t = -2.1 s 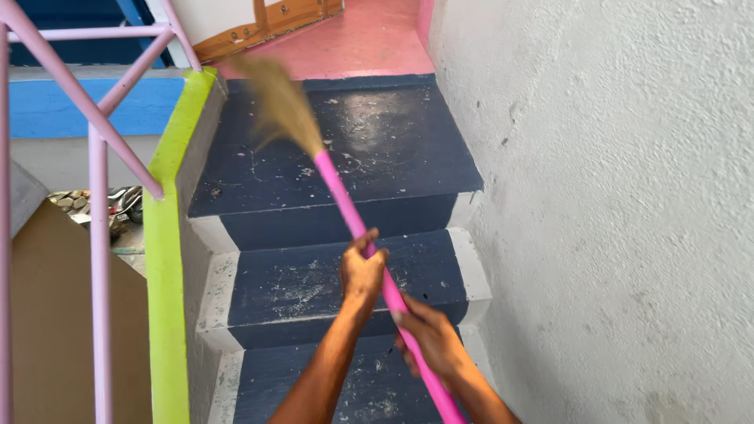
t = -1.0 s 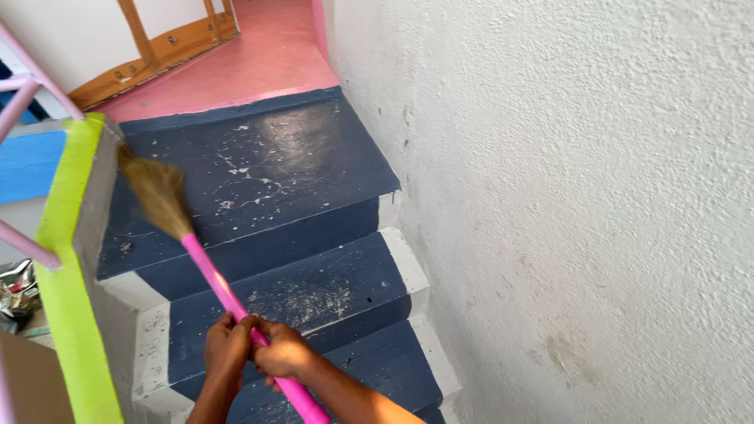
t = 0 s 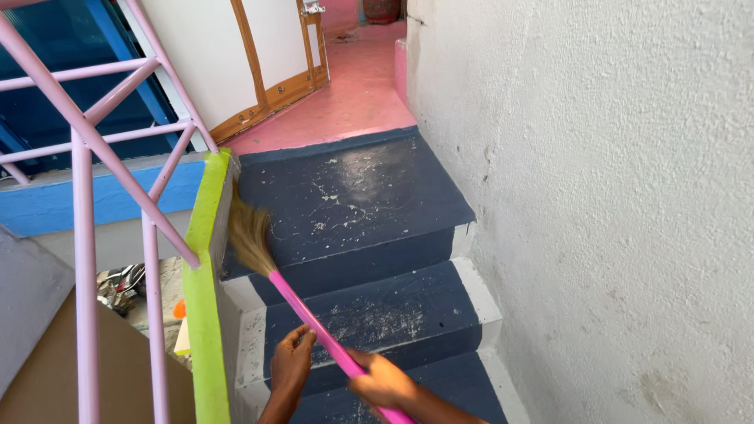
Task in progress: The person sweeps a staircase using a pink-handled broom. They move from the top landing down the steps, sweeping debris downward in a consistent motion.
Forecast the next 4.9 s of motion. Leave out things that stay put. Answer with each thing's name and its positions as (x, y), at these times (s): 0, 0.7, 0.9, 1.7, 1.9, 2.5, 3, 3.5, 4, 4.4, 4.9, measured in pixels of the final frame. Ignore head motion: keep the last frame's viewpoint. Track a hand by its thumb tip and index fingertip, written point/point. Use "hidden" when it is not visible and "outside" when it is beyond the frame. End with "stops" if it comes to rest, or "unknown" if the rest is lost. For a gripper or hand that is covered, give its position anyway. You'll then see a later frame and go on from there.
pink-handled grass broom: (304, 313) (441, 262) (393, 243) (377, 242) (299, 257) (333, 254) (389, 278) (307, 365) (294, 387) (339, 383) (344, 367)
left hand: (310, 332)/(306, 327) (361, 317)/(348, 305) (338, 331)/(331, 320) (332, 316)/(320, 307) (323, 288)/(312, 282) (319, 297)/(305, 292) (358, 305)/(349, 296) (360, 403)/(343, 371) (328, 411)/(322, 380) outside/(336, 399) (344, 412)/(350, 411)
right hand: (353, 388)/(338, 349) (427, 324)/(442, 296) (383, 306)/(391, 278) (368, 300)/(374, 281) (309, 309)/(310, 305) (333, 311)/(338, 286) (385, 345)/(399, 314) outside/(360, 412) outside outside outside/(336, 407)

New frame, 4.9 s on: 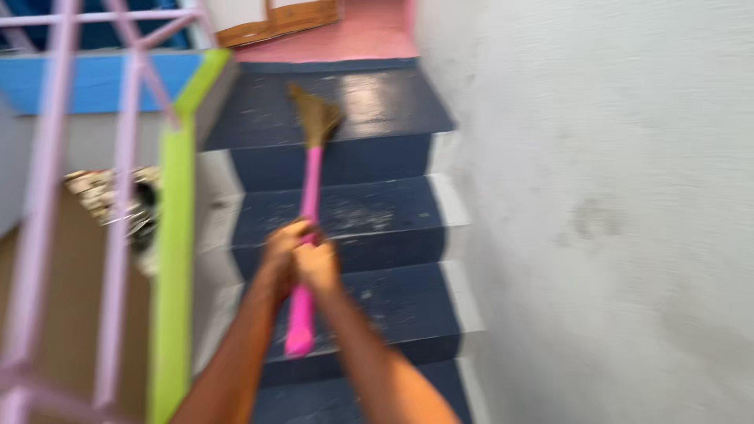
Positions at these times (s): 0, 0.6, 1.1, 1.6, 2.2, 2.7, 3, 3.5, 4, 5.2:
pink-handled grass broom: (310, 194) (373, 182) (351, 179) (290, 207) (290, 235) (301, 239) (364, 202) (281, 258) (357, 231) (317, 230)
left hand: (304, 228)/(311, 232) (365, 243)/(367, 228) (370, 237)/(371, 228) (335, 242)/(330, 229) (316, 270)/(283, 247) (338, 259)/(326, 236) (394, 255)/(363, 225) (316, 314)/(285, 290) (360, 277)/(351, 262) (365, 310)/(325, 276)
right hand: (300, 243)/(300, 235) (350, 241)/(356, 229) (354, 232)/(352, 219) (332, 255)/(318, 253) (333, 312)/(331, 275) (347, 312)/(341, 277) (389, 313)/(393, 268) (315, 357)/(316, 315) (359, 328)/(371, 288) (368, 345)/(357, 316)

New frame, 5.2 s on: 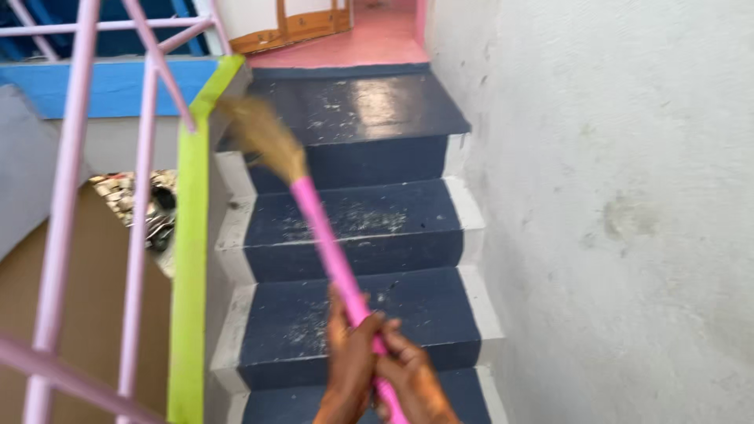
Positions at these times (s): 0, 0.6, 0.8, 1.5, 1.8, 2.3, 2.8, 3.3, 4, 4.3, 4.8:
pink-handled grass broom: (326, 239) (302, 241) (362, 232) (327, 235) (303, 258) (346, 244) (327, 257) (311, 262) (285, 320) (291, 342) (307, 404)
left hand: (373, 321)/(333, 286) (326, 281)/(314, 260) (369, 298)/(362, 272) (345, 308)/(327, 281) (337, 319)/(308, 296) (354, 319)/(342, 291) (321, 287)/(301, 271) (339, 287)/(335, 287) (314, 357)/(282, 330) (293, 376)/(289, 347) outside/(318, 414)
right hand: (376, 357)/(364, 327) (331, 312)/(331, 277) (361, 325)/(377, 286) (340, 334)/(348, 296) (335, 340)/(332, 305) (350, 337)/(362, 299) (355, 356)/(358, 310) (347, 327)/(340, 294) (314, 403)/(311, 357) outside/(292, 384) outside

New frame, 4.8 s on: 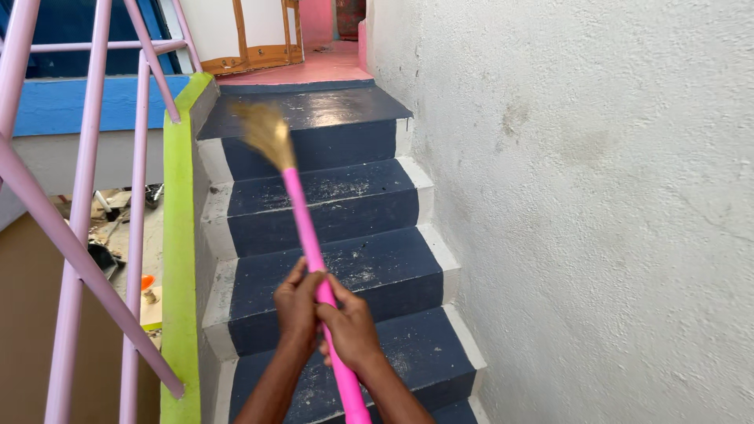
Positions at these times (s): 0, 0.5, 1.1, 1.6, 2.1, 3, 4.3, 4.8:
pink-handled grass broom: (305, 226) (429, 259) (412, 243) (336, 261) (292, 273) (354, 246) (291, 261) (305, 257)
left hand: (319, 272)/(311, 255) (427, 291)/(428, 282) (414, 294)/(413, 280) (354, 311)/(340, 293) (305, 306)/(305, 295) (374, 301)/(371, 287) (321, 300)/(325, 291) (327, 299)/(336, 292)
right hand: (321, 312)/(326, 272) (423, 314)/(430, 289) (412, 325)/(417, 292) (359, 338)/(356, 302) (306, 334)/(296, 308) (387, 348)/(392, 308) (324, 308)/(311, 288) (333, 304)/(323, 286)

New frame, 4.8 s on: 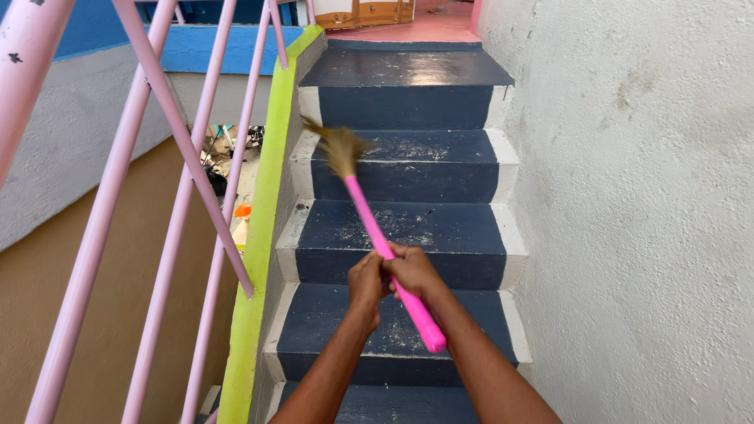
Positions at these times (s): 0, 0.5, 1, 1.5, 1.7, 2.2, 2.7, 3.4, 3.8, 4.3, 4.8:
pink-handled grass broom: (366, 216) (388, 207) (361, 255) (358, 258) (387, 247) (357, 257) (387, 224) (419, 217) (407, 252) (431, 243) (443, 259)
left hand: (379, 258)/(389, 254) (404, 259)/(403, 248) (398, 309)/(392, 293) (371, 298)/(363, 278) (371, 306)/(363, 253) (364, 279)/(363, 254) (406, 248)/(407, 224) (441, 238)/(448, 214) (421, 268)/(427, 254) (457, 258)/(465, 242) (472, 273)/(475, 252)
right hand: (384, 264)/(378, 246) (411, 279)/(414, 247) (409, 324)/(404, 293) (395, 321)/(390, 290) (429, 324)/(426, 288) (392, 302)/(384, 280) (447, 259)/(413, 241) (472, 249)/(464, 239) (430, 287)/(430, 276) (493, 270)/(485, 261) (517, 275)/(509, 267)

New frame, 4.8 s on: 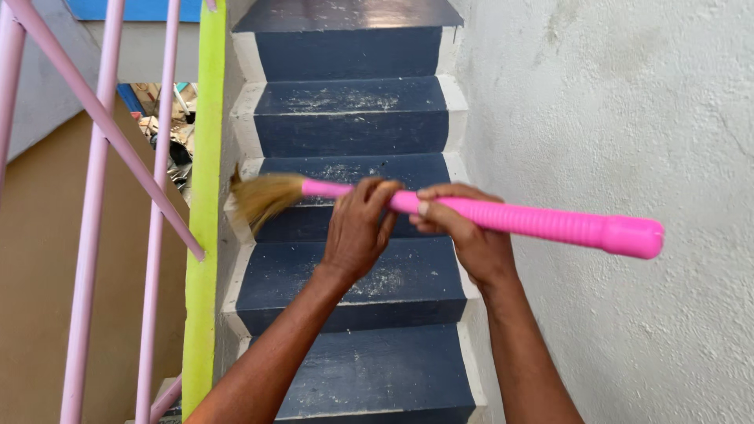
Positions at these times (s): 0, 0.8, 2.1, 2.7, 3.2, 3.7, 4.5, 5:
pink-handled grass broom: (359, 196) (379, 174) (463, 230) (350, 217) (318, 218) (333, 188) (355, 198) (310, 264)
left hand: (394, 209)/(395, 188) (415, 188)/(412, 163) (475, 264)/(485, 244) (393, 259)/(403, 233) (346, 238)/(350, 223) (350, 205)/(352, 183) (375, 221)/(375, 198) (334, 285)/(335, 261)
right hand: (427, 204)/(421, 198) (452, 179)/(443, 173) (474, 260)/(479, 253) (429, 278)/(424, 266) (366, 242)/(363, 234) (340, 199)/(345, 185) (379, 222)/(376, 213) (343, 293)/(341, 280)

